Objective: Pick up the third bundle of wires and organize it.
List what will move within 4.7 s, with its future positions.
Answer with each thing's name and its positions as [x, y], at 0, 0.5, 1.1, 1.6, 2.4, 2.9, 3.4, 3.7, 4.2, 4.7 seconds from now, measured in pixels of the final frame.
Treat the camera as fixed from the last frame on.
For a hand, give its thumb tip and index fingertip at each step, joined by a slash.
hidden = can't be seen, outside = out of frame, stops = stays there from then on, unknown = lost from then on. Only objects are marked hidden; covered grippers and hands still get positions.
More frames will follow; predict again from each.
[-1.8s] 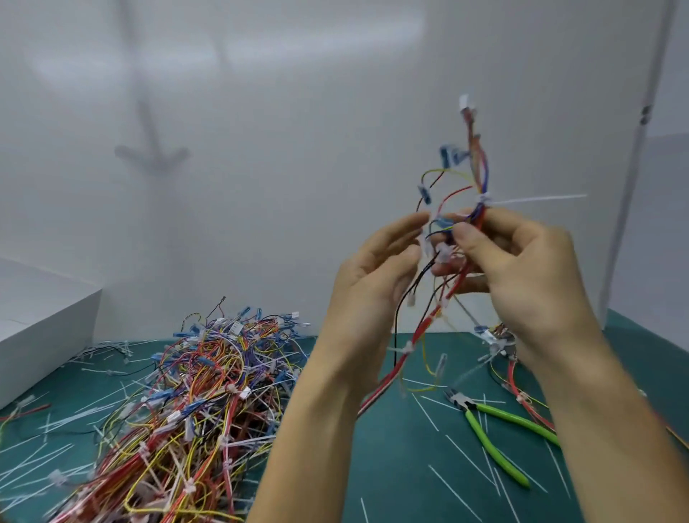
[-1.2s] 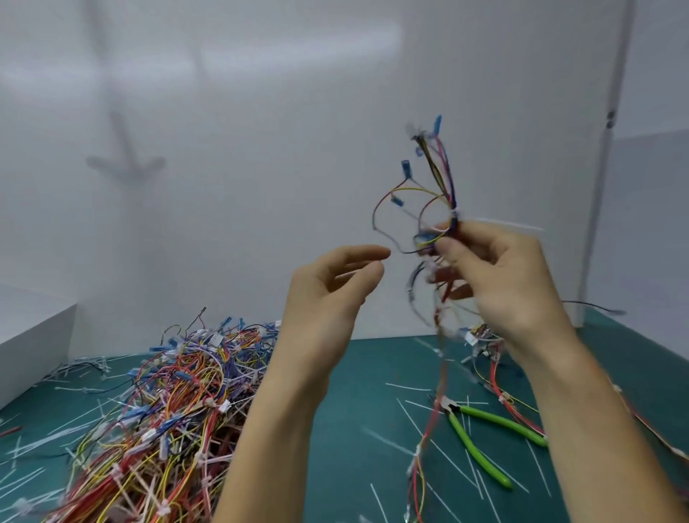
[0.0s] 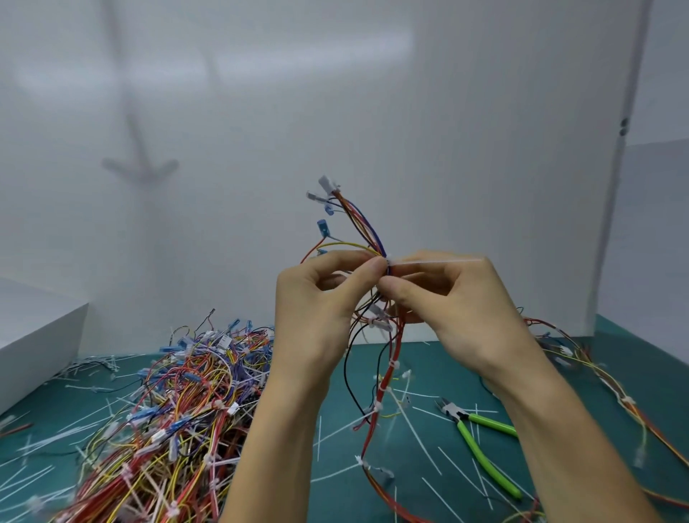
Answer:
multicolored wire bundle with cable ties: [393, 361] [419, 344] [417, 343] [420, 318] [361, 329] [356, 312] [418, 283] [435, 277] [448, 273] [456, 273]
left hand: [382, 259]/[386, 258] [340, 262]/[339, 265] [365, 272]/[375, 271] [376, 269]/[371, 270] [339, 281]/[335, 260] [332, 255]/[313, 249] [377, 286]/[379, 294] [418, 338]/[395, 313] [400, 292]/[419, 361] [384, 347]/[374, 366]
right hand: [377, 275]/[370, 268] [435, 249]/[417, 240] [426, 253]/[411, 244] [442, 239]/[443, 228] [394, 274]/[384, 275] [337, 333]/[351, 307] [412, 270]/[411, 259] [440, 248]/[436, 243] [458, 246]/[451, 239] [475, 240]/[464, 230]

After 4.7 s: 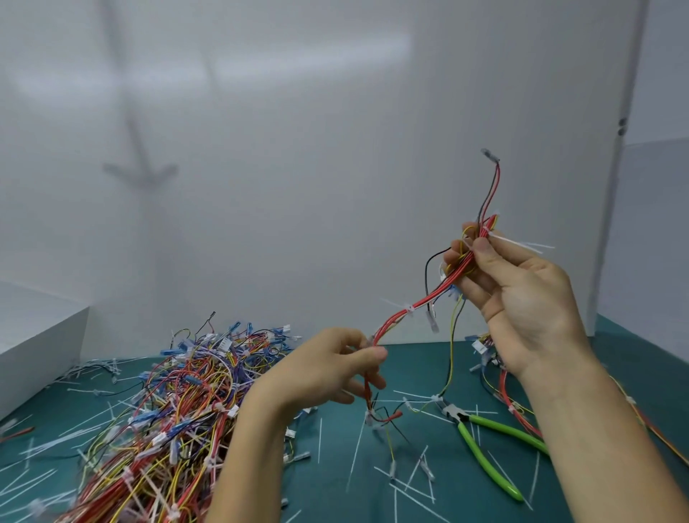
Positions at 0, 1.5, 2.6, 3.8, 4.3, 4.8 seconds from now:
multicolored wire bundle with cable ties: [454, 275] [393, 338] [444, 309] [409, 307] [450, 283] [412, 274]
left hand: [383, 349]/[373, 367] [347, 264]/[363, 275] [390, 302]/[384, 278] [389, 286]/[410, 299] [377, 375]/[383, 382] [335, 291]/[345, 289]
right hand: [473, 242]/[462, 231] [395, 353]/[375, 346] [470, 231]/[448, 225] [411, 281]/[398, 277] [468, 253]/[453, 250] [458, 255]/[443, 252]

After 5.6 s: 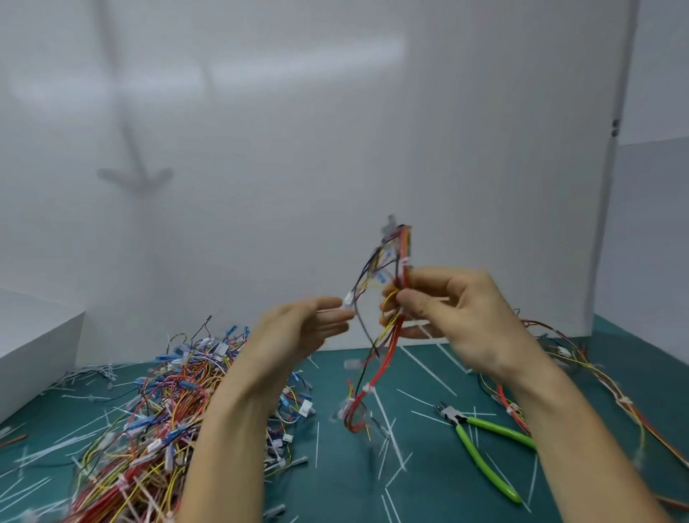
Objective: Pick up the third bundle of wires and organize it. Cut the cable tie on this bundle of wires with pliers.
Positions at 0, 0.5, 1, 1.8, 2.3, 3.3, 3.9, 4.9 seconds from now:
multicolored wire bundle with cable ties: [401, 313] [348, 352] [329, 364] [368, 361] [367, 349] [374, 340] [367, 342] [423, 344]
green-handled cutting pliers: [481, 437] [481, 437] [476, 448] [459, 347] [423, 318] [401, 315] [404, 328] [449, 280]
left hand: [317, 309]/[347, 308] [346, 289]/[344, 292] [339, 298]/[326, 292] [351, 273]/[354, 281] [352, 267]/[349, 266] [360, 264]/[352, 258] [353, 267]/[347, 259] [343, 291]/[353, 280]
right hand: [399, 296]/[384, 291] [350, 380]/[349, 384] [454, 436]/[462, 405] [427, 314]/[435, 340] [396, 297]/[413, 326] [386, 282]/[403, 330] [383, 284]/[397, 335] [396, 280]/[420, 270]

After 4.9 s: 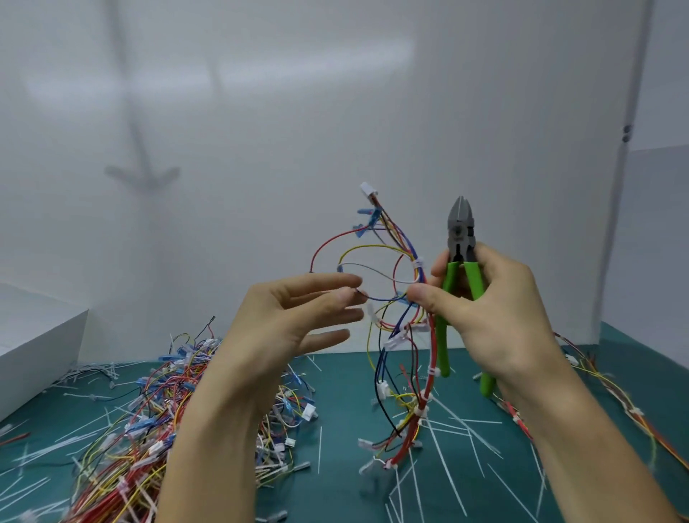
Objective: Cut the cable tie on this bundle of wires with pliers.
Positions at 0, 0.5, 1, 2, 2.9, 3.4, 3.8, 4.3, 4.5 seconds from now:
multicolored wire bundle with cable ties: [432, 350] [428, 353] [391, 317] [379, 306] [368, 315] [370, 314] [370, 313] [375, 322] [390, 315]
green-handled cutting pliers: [463, 286] [439, 288] [430, 295] [419, 320] [412, 325] [412, 322] [408, 321] [426, 324] [430, 314]
left hand: [352, 295]/[361, 283] [375, 261]/[395, 316] [357, 290]/[367, 291] [337, 290]/[346, 278] [328, 297]/[342, 283] [328, 297]/[344, 283] [328, 298]/[343, 283] [332, 249]/[348, 277] [336, 246]/[356, 272]
right hand: [405, 284]/[430, 274] [384, 292]/[411, 282] [382, 283]/[399, 297] [388, 295]/[418, 330] [381, 306]/[413, 340] [379, 305]/[418, 344] [379, 301]/[409, 346] [373, 332]/[385, 330] [383, 314]/[391, 316]

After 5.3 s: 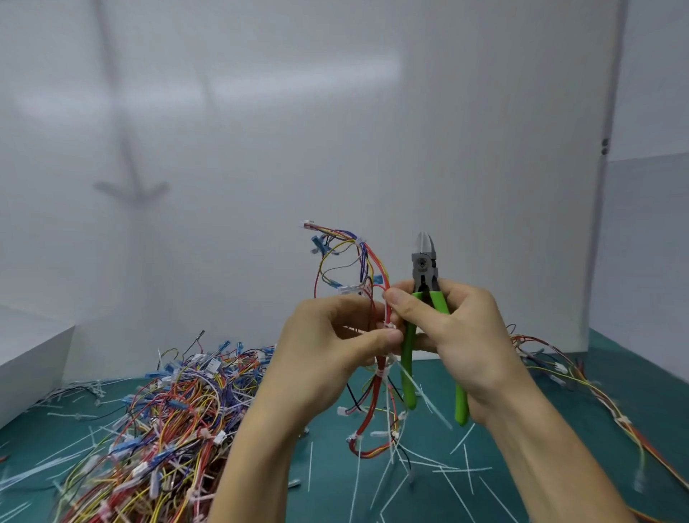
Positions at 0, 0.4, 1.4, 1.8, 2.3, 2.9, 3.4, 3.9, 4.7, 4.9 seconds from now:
multicolored wire bundle with cable ties: [386, 329] [374, 348] [354, 337] [352, 344] [346, 343] [357, 347] [356, 350] [348, 350] stops
green-handled cutting pliers: [428, 313] [428, 319] [418, 303] [486, 283] [411, 341] [395, 338] [390, 345] [386, 346] [384, 352] [393, 350]
left hand: [398, 335]/[398, 319] [369, 310]/[373, 315] [340, 305]/[331, 290] [340, 311]/[334, 293] [333, 303]/[327, 289] [344, 302]/[346, 297] [350, 310]/[348, 296] [345, 305]/[339, 296] [343, 313]/[341, 302] [340, 312]/[335, 297]
right hand: [391, 290]/[385, 295] [394, 293]/[383, 300] [403, 285]/[392, 309] [510, 237]/[462, 262] [373, 325]/[395, 351] [357, 318]/[371, 349] [360, 323]/[381, 366] [350, 321]/[382, 370] [348, 318]/[372, 369] [363, 298]/[363, 351]

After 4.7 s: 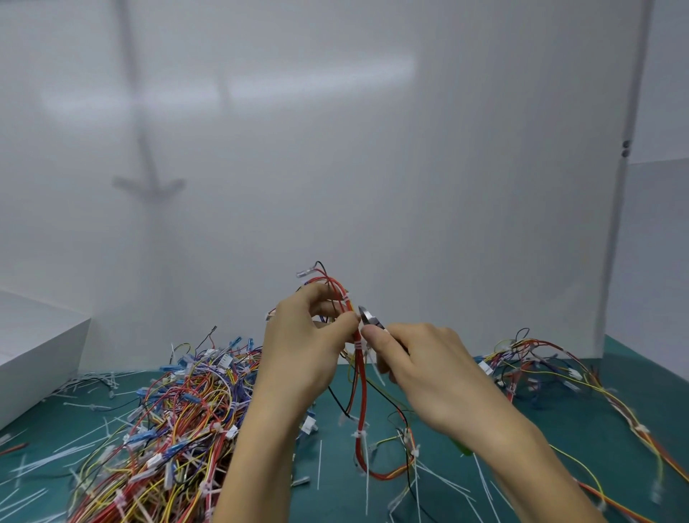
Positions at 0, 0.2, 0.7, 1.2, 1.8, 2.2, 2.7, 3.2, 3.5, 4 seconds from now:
multicolored wire bundle with cable ties: [358, 350] [362, 348] [354, 352] [365, 342] [370, 343] [366, 332] [372, 336] [373, 336] [372, 333] [379, 329]
green-handled cutting pliers: [398, 353] [408, 350] [412, 353] [405, 350] [405, 340] [393, 335] [406, 337] [408, 339] [414, 355] [424, 335]
left hand: [357, 312]/[356, 300] [354, 311]/[349, 296] [348, 316]/[342, 305] [331, 298]/[337, 311] [371, 301]/[385, 309] [347, 301]/[363, 310] [361, 306]/[374, 321] [363, 304]/[376, 320] [358, 302]/[373, 314] [360, 292]/[369, 310]
right hand: [363, 317]/[386, 369] [379, 297]/[377, 351] [380, 305]/[380, 350] [359, 347]/[372, 358] [362, 320]/[360, 336] [374, 314]/[393, 358] [372, 317]/[404, 359] [374, 315]/[395, 356] [392, 293]/[388, 361] [375, 327]/[384, 345]

